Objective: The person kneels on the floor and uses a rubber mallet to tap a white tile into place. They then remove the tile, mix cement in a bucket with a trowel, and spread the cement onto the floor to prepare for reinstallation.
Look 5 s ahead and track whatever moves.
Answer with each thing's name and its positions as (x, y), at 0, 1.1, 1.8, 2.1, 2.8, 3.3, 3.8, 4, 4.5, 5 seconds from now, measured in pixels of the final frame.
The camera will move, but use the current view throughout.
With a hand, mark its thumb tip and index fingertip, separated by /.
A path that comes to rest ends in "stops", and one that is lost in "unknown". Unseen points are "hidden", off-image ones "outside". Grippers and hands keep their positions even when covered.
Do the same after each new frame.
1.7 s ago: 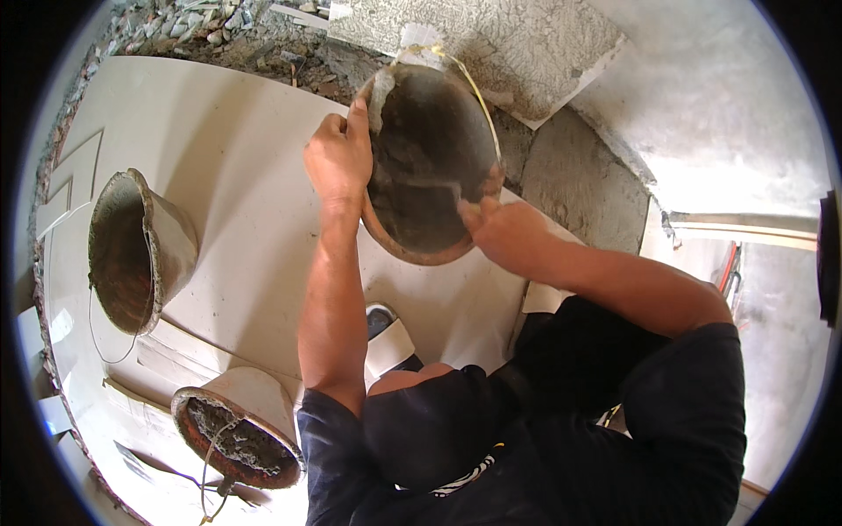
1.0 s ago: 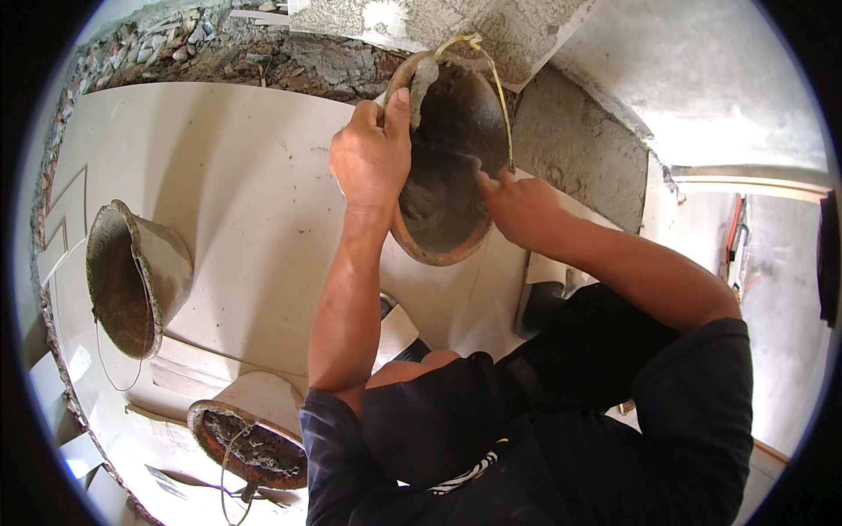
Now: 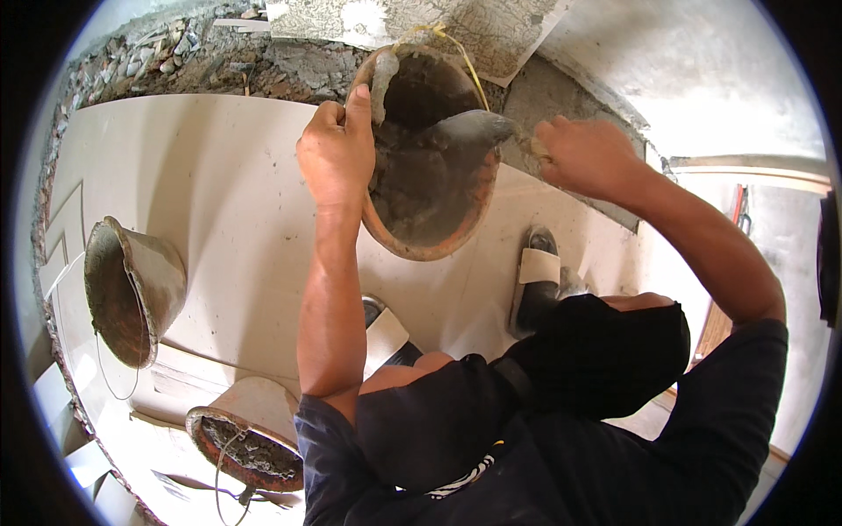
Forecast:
pointed trowel with wooden handle: (489, 130) (540, 187) (562, 157) (602, 175) (630, 197) (563, 168) (627, 188) (623, 202) (619, 214) (626, 215)
cement bucket with yellow handle: (424, 151) (375, 153) (293, 194) (270, 199) (276, 190) (276, 188) (264, 197) (268, 199) (270, 190) (270, 188)
left hand: (361, 88)/(342, 142) (242, 144)/(229, 155) (190, 208)/(176, 206) (169, 227)/(154, 213) (170, 192)/(176, 230) (168, 195)/(171, 230) (162, 205)/(167, 237) (161, 203)/(168, 235) (179, 184)/(180, 213) (177, 192)/(179, 215)
right hand: (548, 159)/(548, 145) (587, 220)/(575, 218) (576, 191)/(577, 180) (604, 200)/(606, 193) (627, 208)/(629, 208) (580, 193)/(577, 189) (629, 201)/(626, 204) (623, 220)/(616, 225) (615, 230)/(617, 233) (623, 226)/(613, 232)

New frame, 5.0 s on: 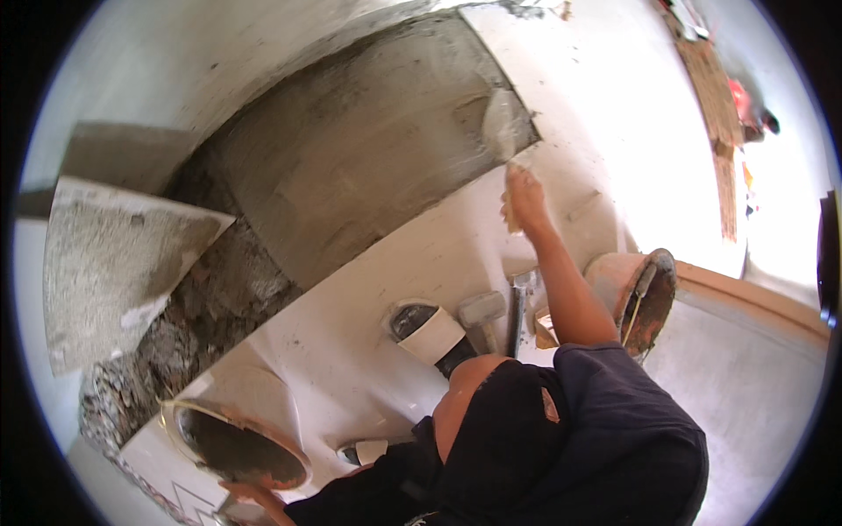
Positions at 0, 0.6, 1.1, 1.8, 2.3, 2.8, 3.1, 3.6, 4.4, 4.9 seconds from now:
pointed trowel with wooden handle: (504, 142) (339, 192) (351, 234) (400, 196) (301, 202) (232, 422) (193, 414) outside outside outside
left hand: (216, 472)/(229, 470) (225, 481)/(238, 479) (226, 484)/(241, 480) (230, 482)/(241, 480) (225, 467)/(235, 449) (320, 488)/(330, 473) outside outside outside outside
right hand: (508, 168)/(504, 175) (361, 198)/(354, 175) (389, 225)/(380, 207) (434, 195)/(435, 173) (405, 224)/(394, 189) (243, 426)/(218, 419) (199, 442)/(188, 427) outside outside outside/(247, 524)

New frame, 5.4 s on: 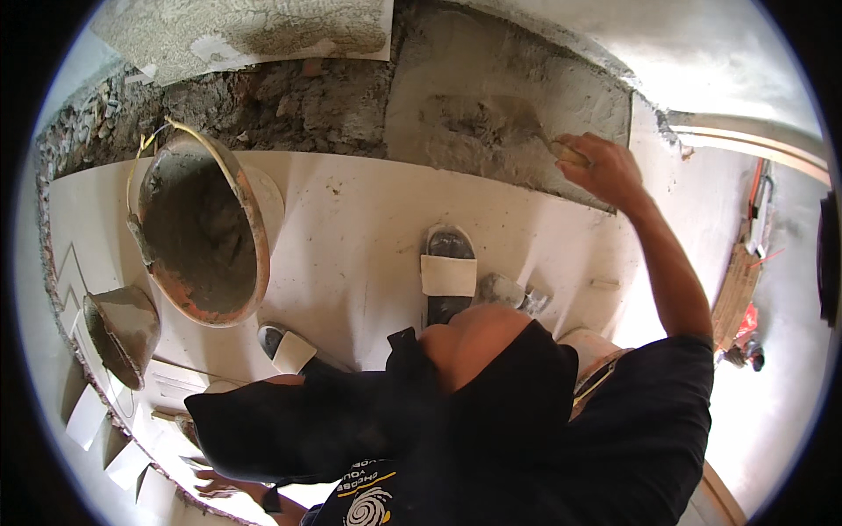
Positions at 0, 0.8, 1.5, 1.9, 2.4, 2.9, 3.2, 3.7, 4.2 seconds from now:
pointed trowel with wooden handle: (524, 128) (535, 158) (491, 157) (516, 162) (546, 112) (549, 77) (549, 109) (554, 114) (579, 169)
left hand: (186, 465)/(183, 477) (87, 362)/(61, 331) (92, 315)/(69, 288) (101, 294)/(78, 267) (107, 288)/(87, 260) (122, 284)/(101, 253) (121, 295)/(107, 261) (131, 259)/(116, 228) (135, 246)/(120, 217)
right hand: (564, 163)/(565, 136) (566, 167)/(570, 164) (525, 183)/(531, 174) (553, 188)/(555, 174) (568, 135)/(573, 126) (569, 95)/(576, 96) (559, 136)/(559, 144) (557, 141)/(565, 140) (573, 199)/(584, 196)

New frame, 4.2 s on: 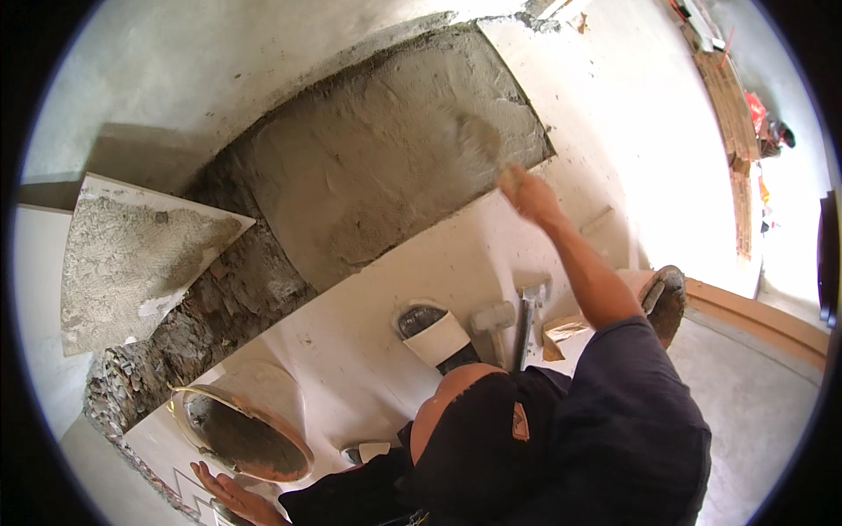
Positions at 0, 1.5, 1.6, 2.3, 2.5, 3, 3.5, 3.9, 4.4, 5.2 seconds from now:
pointed trowel with wooden handle: (484, 149) (487, 182) (512, 157) (518, 140) (511, 163) (530, 149) (531, 138) (556, 186) (486, 130) (383, 151)
left hand: (215, 475)/(195, 463) (219, 484)/(201, 466) (219, 483)/(202, 467) (217, 461)/(203, 453) (219, 456)/(200, 447) (220, 459)/(202, 448) (221, 455)/(203, 444) (224, 453)/(207, 441) (231, 462)/(214, 450) (247, 498)/(227, 482)
right hand: (499, 183)/(509, 166) (522, 200)/(518, 181) (548, 186)/(547, 169) (532, 161)/(536, 164) (532, 187)/(536, 191) (537, 174)/(546, 182) (547, 162)/(550, 179) (573, 204)/(572, 222) (503, 146)/(505, 163) (414, 169)/(426, 148)

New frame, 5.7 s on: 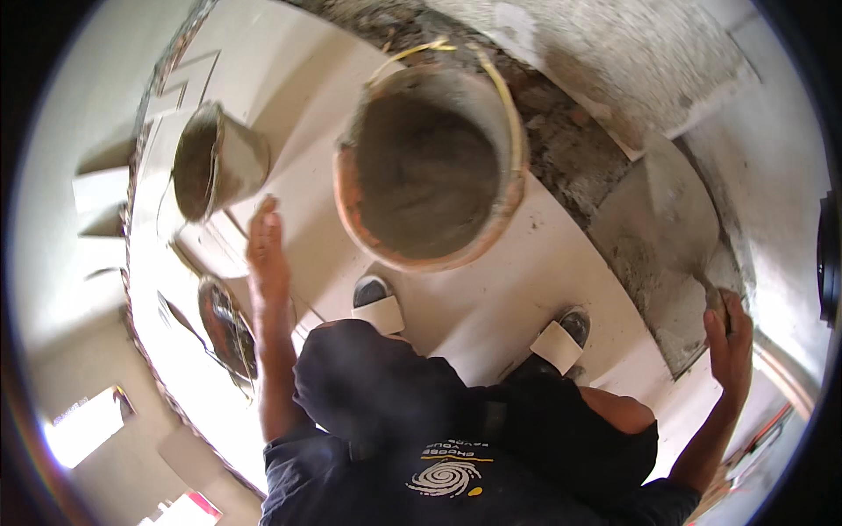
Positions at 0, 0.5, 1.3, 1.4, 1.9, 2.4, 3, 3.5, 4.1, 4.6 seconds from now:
pointed trowel with wooden handle: (687, 234) (456, 176) (478, 222) (551, 233) (708, 252) (703, 278) (714, 310) (707, 291) (696, 259) (676, 207)
left hand: (271, 216)/(270, 199) (337, 290)/(344, 281) (300, 282)/(299, 271) (275, 273)/(272, 260) (224, 170)/(229, 118) (359, 160)/(367, 131) (401, 166)/(402, 150) (377, 177)/(385, 155) (367, 200)/(370, 167) (372, 220)/(375, 188)
right hand: (710, 315)/(714, 296) (494, 203)/(501, 182) (555, 277)/(556, 254) (604, 304)/(603, 278) (688, 288)/(698, 282) (697, 300)/(699, 297) (706, 324)/(705, 324) (701, 304)/(689, 306) (683, 277)/(679, 275) (680, 239)/(681, 238)

